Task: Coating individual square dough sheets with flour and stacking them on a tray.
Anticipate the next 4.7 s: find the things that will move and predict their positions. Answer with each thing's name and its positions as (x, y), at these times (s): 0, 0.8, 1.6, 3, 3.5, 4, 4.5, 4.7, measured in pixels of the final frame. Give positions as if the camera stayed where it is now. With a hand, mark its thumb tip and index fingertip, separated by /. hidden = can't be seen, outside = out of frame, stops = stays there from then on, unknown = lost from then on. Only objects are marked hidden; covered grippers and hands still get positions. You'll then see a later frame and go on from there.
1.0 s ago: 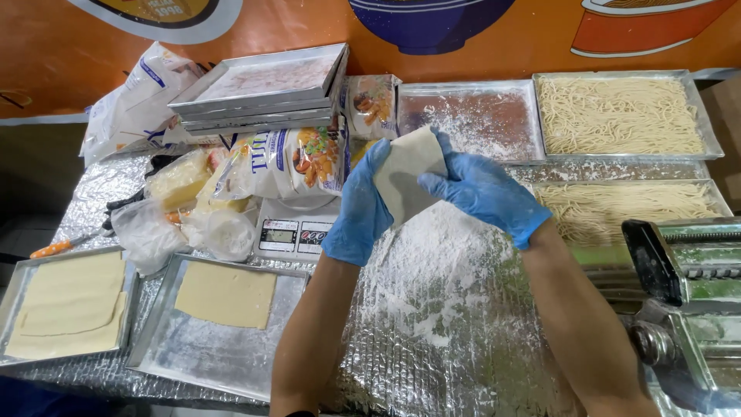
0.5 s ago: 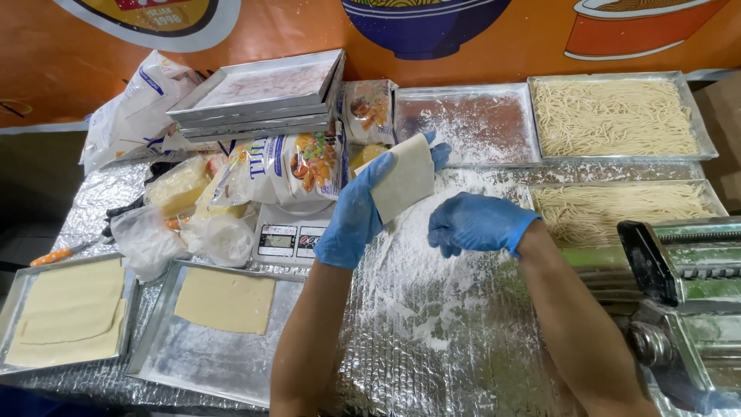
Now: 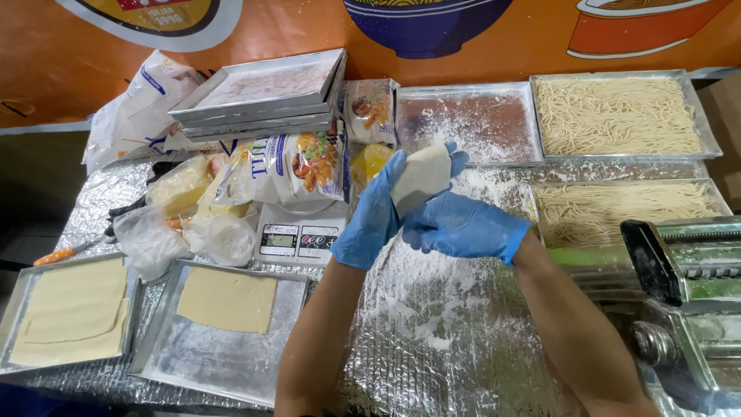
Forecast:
flour-dusted square dough sheet: (420, 177) (415, 174) (428, 182) (412, 188) (427, 208) (416, 156) (403, 177) (423, 207)
left hand: (401, 155)/(430, 180) (383, 165)/(398, 160) (381, 165)/(426, 160) (390, 157)/(412, 165) (407, 163)/(441, 173) (391, 158)/(406, 150) (380, 145)/(419, 142) (407, 160)/(430, 167)
right hand: (403, 225)/(392, 227) (444, 200)/(429, 160) (438, 157)/(423, 148) (422, 191)/(417, 205) (419, 182)/(412, 196) (432, 148)/(432, 144) (445, 227)/(447, 236) (429, 175)/(421, 188)

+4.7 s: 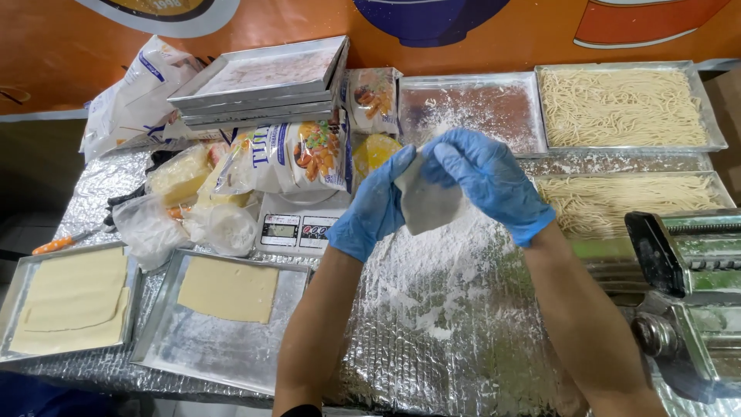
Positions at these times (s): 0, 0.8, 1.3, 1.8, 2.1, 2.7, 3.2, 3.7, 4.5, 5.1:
flour-dusted square dough sheet: (427, 195) (436, 198) (421, 164) (417, 173) (431, 201) (430, 180) (399, 124) (423, 128) (417, 185) (408, 176)
left hand: (412, 146)/(435, 153) (412, 138)/(445, 156) (403, 141)/(415, 135) (400, 136)/(447, 141) (420, 150)/(449, 168) (399, 137)/(420, 146) (388, 135)/(375, 131) (415, 142)/(400, 129) (402, 146)/(419, 153) (395, 143)/(445, 134)
right hand: (434, 162)/(426, 175) (430, 156)/(424, 153) (423, 167)/(424, 163) (427, 172)/(421, 186) (412, 182)/(410, 200) (440, 149)/(440, 137) (395, 196)/(391, 173) (439, 124)/(426, 115) (424, 202)/(426, 211) (424, 191)/(414, 192)

